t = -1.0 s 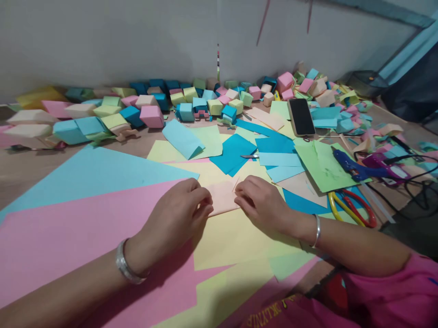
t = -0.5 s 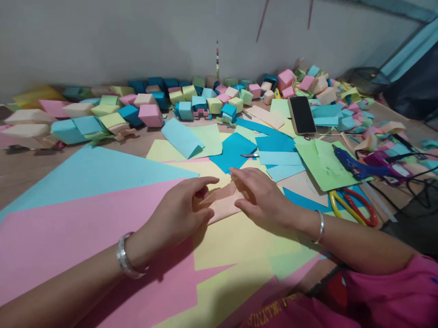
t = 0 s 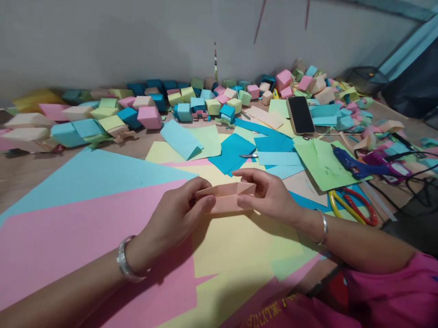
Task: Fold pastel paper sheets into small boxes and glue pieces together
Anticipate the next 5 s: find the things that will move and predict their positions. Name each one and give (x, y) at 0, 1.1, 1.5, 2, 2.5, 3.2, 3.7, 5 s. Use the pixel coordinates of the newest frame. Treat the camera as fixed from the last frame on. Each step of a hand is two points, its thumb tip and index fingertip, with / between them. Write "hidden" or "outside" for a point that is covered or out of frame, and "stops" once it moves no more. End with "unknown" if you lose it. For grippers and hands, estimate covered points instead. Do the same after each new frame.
peach folded paper: (226, 197) (232, 183) (231, 183) (225, 189) (223, 191) (225, 188) (226, 189) (228, 195)
left hand: (212, 198)/(211, 201) (219, 195)/(207, 204) (217, 197)/(196, 202) (221, 194)/(215, 209) (224, 203)/(217, 224) (226, 206)/(225, 217) (231, 215)/(227, 221) (212, 198)/(216, 188)
right hand: (241, 197)/(233, 174) (245, 184)/(253, 184) (244, 186)/(249, 184) (237, 198)/(239, 189) (238, 196)/(247, 196) (241, 188)/(245, 187) (242, 186)/(252, 193) (245, 191)/(235, 187)

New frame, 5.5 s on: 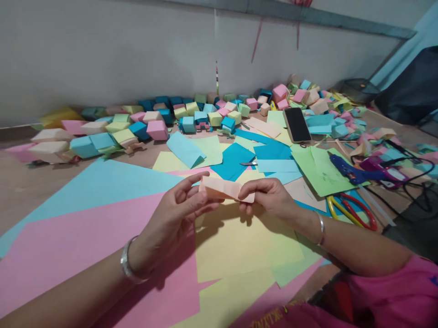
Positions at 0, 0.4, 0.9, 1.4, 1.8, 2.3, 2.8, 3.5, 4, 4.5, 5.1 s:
peach folded paper: (227, 190) (208, 189) (180, 174) (175, 174) (178, 169) (195, 164) (185, 186) (192, 178) (186, 176) (186, 181) (180, 190)
large pink paper sheet: (101, 253) (101, 253) (101, 253) (101, 253) (101, 253) (101, 253) (85, 268) (133, 292) stops
left hand: (213, 194)/(214, 176) (216, 202)/(224, 205) (173, 180)/(188, 178) (178, 181)/(189, 165) (183, 179)/(190, 172) (188, 170)/(189, 181) (167, 218)/(156, 192) unknown
right hand: (249, 200)/(240, 199) (236, 216)/(220, 215) (196, 160)/(172, 154) (179, 171)/(184, 177) (174, 165)/(189, 171) (192, 133)/(219, 150) (178, 179)/(184, 177) (196, 157)/(203, 162) (196, 171)/(196, 174) (191, 172)/(195, 174) (188, 199)/(183, 189)

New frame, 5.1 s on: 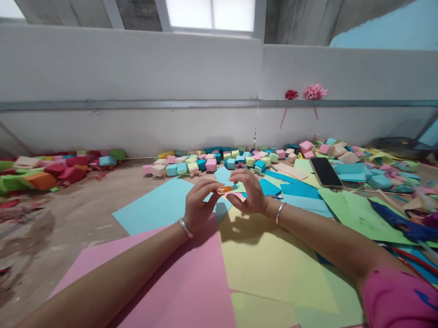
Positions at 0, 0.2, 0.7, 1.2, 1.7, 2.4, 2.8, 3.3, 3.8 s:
peach folded paper: (225, 190) (225, 191) (226, 190) (226, 190) (225, 192) (224, 203) (225, 201) (217, 180) (226, 178)
left hand: (222, 191)/(225, 188) (222, 192)/(225, 189) (221, 192)/(225, 191) (222, 191)/(226, 189) (222, 192)/(226, 191) (224, 185)/(220, 189) (221, 182)/(219, 188) (211, 176)/(207, 182) (217, 185)/(211, 185)
right hand: (229, 196)/(229, 184) (230, 194)/(227, 190) (230, 193)/(228, 191) (231, 191)/(229, 190) (231, 192)/(231, 193) (226, 184)/(235, 190) (223, 184)/(231, 190) (230, 178)/(230, 185) (228, 181)/(234, 182)

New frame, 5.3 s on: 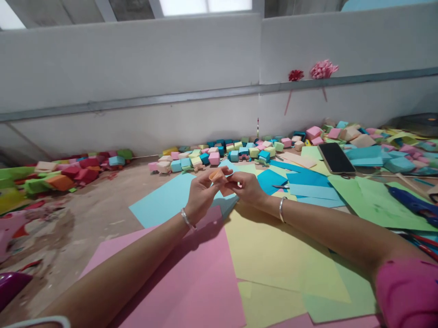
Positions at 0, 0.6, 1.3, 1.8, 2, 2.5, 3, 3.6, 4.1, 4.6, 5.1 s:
peach folded paper: (219, 177) (224, 180) (227, 186) (224, 197) (224, 198) (223, 200) (225, 198) (222, 199) stops
left hand: (227, 179)/(229, 173) (219, 170)/(220, 171) (222, 182)/(222, 186) (220, 192)/(219, 197) (217, 197)/(218, 200) (216, 198)/(217, 199) (223, 198)/(224, 202) (216, 200)/(221, 199) (223, 198)/(218, 199) (217, 205)/(217, 197) (208, 205)/(215, 200)
right hand: (226, 184)/(227, 189) (231, 180)/(232, 187) (235, 181)/(230, 184) (236, 189)/(228, 192) (236, 193)/(227, 196) (235, 193)/(230, 197) (238, 194)/(231, 197) (233, 195)/(232, 198) (231, 198)/(231, 198) (235, 198)/(232, 199) (240, 198)/(236, 202)

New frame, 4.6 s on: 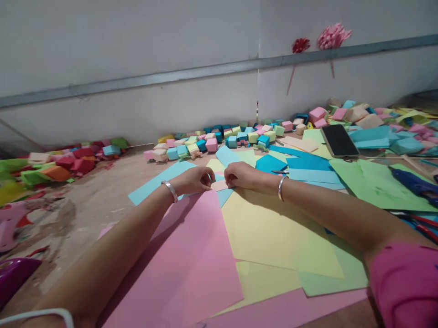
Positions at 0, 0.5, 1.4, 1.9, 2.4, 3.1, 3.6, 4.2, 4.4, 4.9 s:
peach folded paper: (219, 185) (219, 186) (222, 186) (220, 184) (216, 183) (201, 220) (209, 217) (206, 220) (208, 219) (208, 215)
left hand: (214, 191)/(214, 183) (205, 191)/(212, 187) (215, 191)/(208, 191) (217, 185)/(199, 188) (210, 173)/(211, 173) (203, 216)/(215, 205) (207, 205)/(233, 197) (212, 210)/(234, 191) (213, 210)/(233, 193) (213, 206)/(233, 192)
right hand: (232, 184)/(229, 185) (238, 184)/(233, 188) (239, 192)/(239, 196) (235, 176)/(231, 176) (230, 177)/(228, 180) (213, 229)/(218, 226) (226, 230)/(228, 237) (226, 219)/(224, 223) (229, 221)/(225, 224) (223, 217)/(215, 212)

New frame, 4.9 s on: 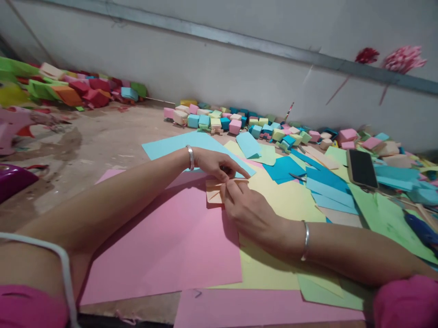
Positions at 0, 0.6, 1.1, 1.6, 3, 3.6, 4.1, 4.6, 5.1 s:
peach folded paper: (219, 191) (223, 189) (225, 187) (228, 185) (227, 181) (222, 184) (226, 183) (231, 187) (237, 190)
left hand: (228, 185)/(250, 179) (228, 180)/(236, 172) (227, 180)/(234, 176) (227, 180)/(235, 178) (219, 167)/(226, 168) (215, 178)/(197, 177) (228, 168)/(213, 166) (228, 178)/(225, 170) (230, 179)/(231, 181)
right hand: (236, 198)/(226, 191) (248, 188)/(243, 190) (245, 190)/(229, 184) (246, 179)/(248, 182) (249, 176)/(244, 179) (249, 180)/(245, 186) (249, 180)/(245, 185) (256, 170)/(247, 161) (257, 175)/(254, 174)

